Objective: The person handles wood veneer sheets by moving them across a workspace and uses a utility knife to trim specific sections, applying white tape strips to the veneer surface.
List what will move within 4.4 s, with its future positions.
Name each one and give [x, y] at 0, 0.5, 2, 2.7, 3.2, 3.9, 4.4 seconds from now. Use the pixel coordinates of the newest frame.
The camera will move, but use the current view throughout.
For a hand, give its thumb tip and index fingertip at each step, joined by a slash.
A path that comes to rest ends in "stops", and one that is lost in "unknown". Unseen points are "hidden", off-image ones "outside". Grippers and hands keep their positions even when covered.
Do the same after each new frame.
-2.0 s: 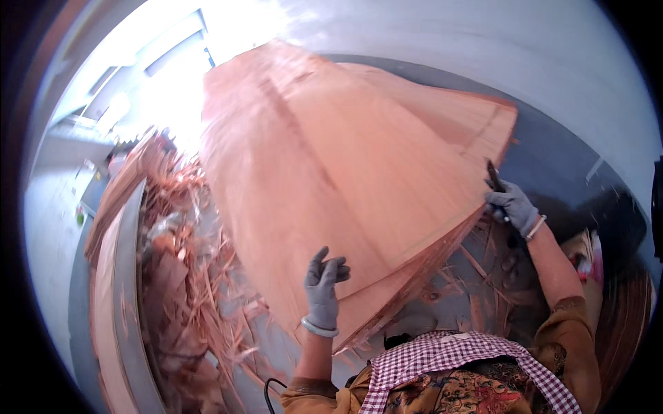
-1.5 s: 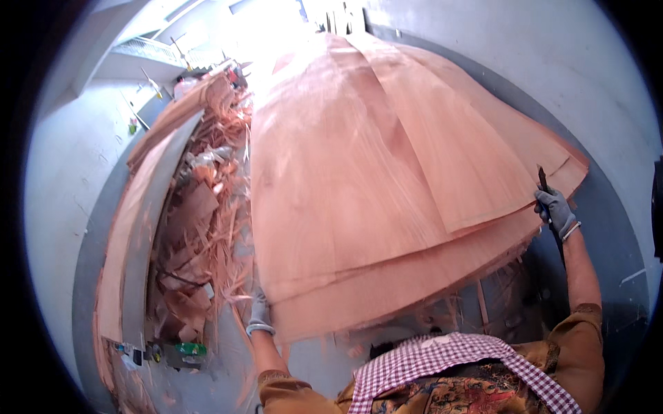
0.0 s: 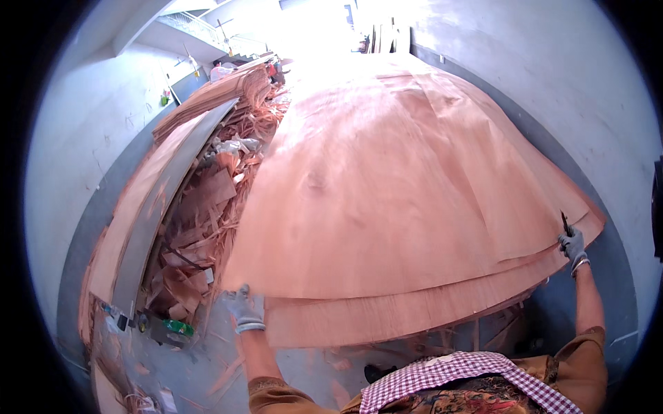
large veneer sheet: [383, 176] [398, 211] [450, 218] [455, 182] [407, 174] stops
black utility knife: [568, 230] [571, 225] [566, 225] [586, 267] [605, 290] [479, 259] [248, 260]
long blue rod: hidden hidden hidden [571, 241] [567, 201] [429, 189] [215, 229]
left hand: [246, 287]/[239, 279] [262, 304]/[263, 301] [262, 309]/[262, 313] [431, 305]/[433, 275] [423, 303]/[429, 280] [303, 382]/[302, 374] [226, 411]/[228, 405]
right hand: [560, 235]/[563, 233] [564, 228]/[565, 228] [561, 232]/[564, 226] [579, 276]/[580, 277] [600, 296]/[603, 297] [465, 267]/[469, 269] [241, 266]/[245, 269]

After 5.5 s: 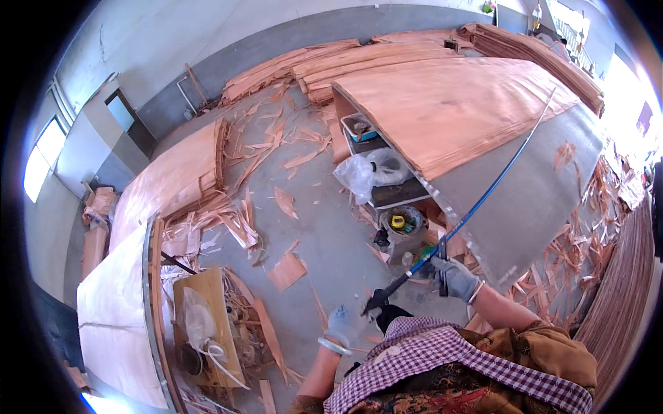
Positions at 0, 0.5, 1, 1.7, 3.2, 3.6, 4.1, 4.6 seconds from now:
large veneer sheet with a split: [456, 103] [456, 103] [456, 103] [456, 103] [432, 123] [423, 112] [441, 105] [443, 99]
black utility knife: [443, 264] [456, 172] [448, 181] [453, 187] [403, 114] [396, 103] [403, 109] [376, 68]
long blue rod: [487, 195] [405, 143] [386, 110] [402, 91] [396, 78] [414, 71] [425, 71] [359, 118]
left hand: [380, 311]/[370, 301] [286, 218]/[283, 212] [297, 170]/[299, 169] [348, 141]/[350, 142] [335, 110]/[342, 112] [382, 103]/[386, 108] [387, 111]/[387, 115] [334, 133]/[336, 132]
right hand: [435, 261]/[427, 264] [448, 175]/[447, 174] [431, 187]/[448, 183] [445, 185]/[455, 185] [400, 111]/[400, 117] [391, 102]/[390, 106] [394, 107]/[408, 111] [371, 71]/[376, 73]

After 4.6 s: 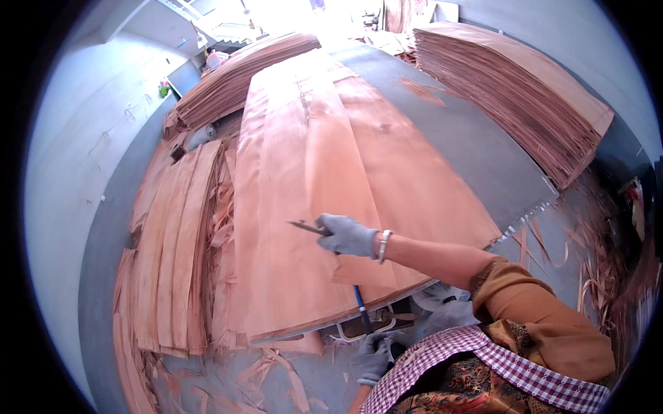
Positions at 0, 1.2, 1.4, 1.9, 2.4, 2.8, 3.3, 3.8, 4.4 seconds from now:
large veneer sheet with a split: [326, 171] [303, 181] [303, 172] [397, 192] [423, 172] [417, 160] [425, 148] [414, 150] [414, 160]
black utility knife: [315, 229] [384, 265] [430, 231] [539, 236] [558, 244] [565, 222] [572, 206] [572, 215] [576, 212]
long blue rod: [359, 298] hidden hidden hidden hidden hidden hidden [565, 205] [525, 138]
left hand: [384, 342]/[383, 338] [329, 340]/[340, 316] [278, 340]/[291, 321] [369, 349]/[366, 328] [408, 309]/[400, 297] [418, 271]/[415, 265] [429, 247]/[425, 249] [446, 246]/[446, 245] [484, 232]/[487, 230]
right hand: [320, 241]/[321, 234] [358, 235]/[357, 240] [404, 179]/[407, 199] [526, 226]/[525, 227] [547, 236]/[547, 239] [554, 212]/[550, 208] [563, 200]/[562, 199] [569, 216]/[570, 217] [568, 206]/[568, 209]

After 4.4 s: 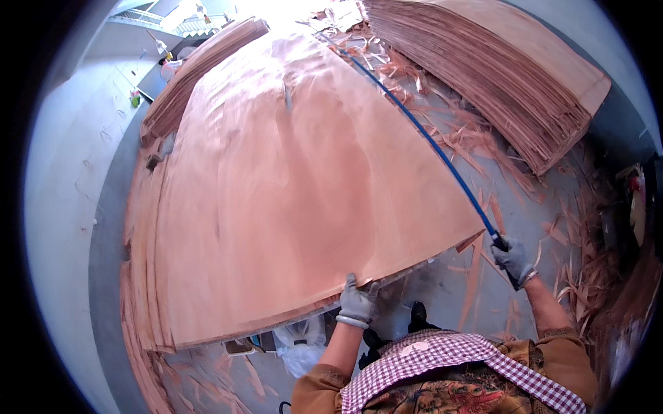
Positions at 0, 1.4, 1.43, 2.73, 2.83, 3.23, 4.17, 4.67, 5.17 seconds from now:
black utility knife: [506, 259] [322, 356] [321, 354] [300, 285] [270, 326] [260, 340] [259, 339] [270, 334] [281, 358]
long blue rod: [430, 140] [260, 271] [259, 271] [243, 241] stops
clear plastic bag: [300, 352] [306, 347] [306, 346] [323, 360] [323, 359] [312, 357] stops
white tape strip: hidden hidden hidden [319, 335] [323, 337] [276, 356] [281, 345] [240, 377] [262, 348]
left hand: [347, 275]/[357, 271] [288, 336]/[292, 332] [289, 338]/[293, 332] [309, 365]/[312, 364] [307, 371]/[313, 370] [259, 357]/[261, 355] [252, 327]/[248, 319] [221, 412]/[221, 413] [305, 412]/[305, 411]
right hand: [493, 248]/[493, 250] [323, 369]/[323, 369] [321, 367]/[321, 368] [307, 299]/[301, 299] [277, 341]/[274, 339] [266, 348]/[265, 345] [260, 347]/[266, 344] [274, 342]/[276, 339] [286, 369]/[274, 360]

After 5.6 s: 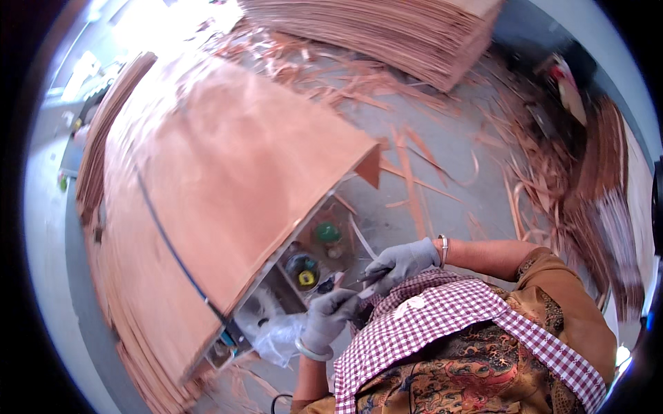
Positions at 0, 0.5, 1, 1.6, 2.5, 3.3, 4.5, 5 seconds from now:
black utility knife: [375, 275] [407, 160] [440, 98] [391, 59] [284, 26] [230, 45] [226, 47] [215, 60]
white tape strip: [363, 290] [392, 168] [395, 110] [338, 90] [280, 25] [228, 51] [222, 53] [210, 65]
left hand: [356, 302]/[358, 297] [387, 168]/[387, 167] [334, 124]/[337, 129] [262, 138]/[272, 141] [276, 21]/[274, 23] [188, 128]/[183, 131] [182, 114]/[180, 114] [188, 108]/[180, 114]
right hand: [375, 293]/[370, 294] [407, 172]/[403, 175] [443, 102]/[439, 107] [395, 62]/[395, 65] [287, 26]/[281, 31] [233, 44]/[233, 48] [226, 48]/[228, 52] [215, 63]/[217, 64]

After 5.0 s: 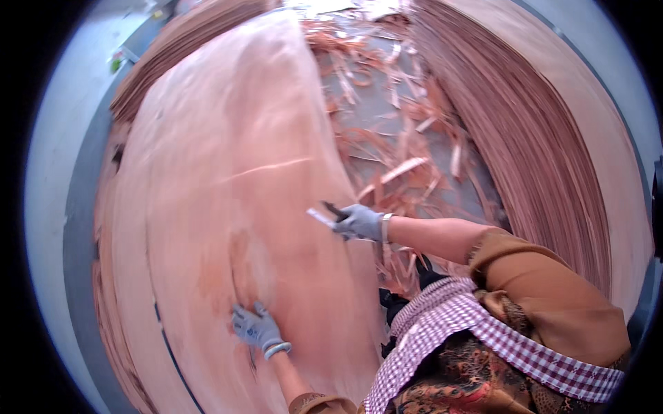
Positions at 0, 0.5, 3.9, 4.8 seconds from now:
black utility knife: [337, 212] [339, 218] [438, 204] [511, 102]
white tape strip: [321, 218] [326, 225] hidden [369, 162]
veneer scrap piece: hidden [419, 177] [425, 190] [480, 130]
right hand: [333, 230]/[337, 231] [339, 236]/[339, 236] [434, 209]/[437, 209] [505, 113]/[500, 109]

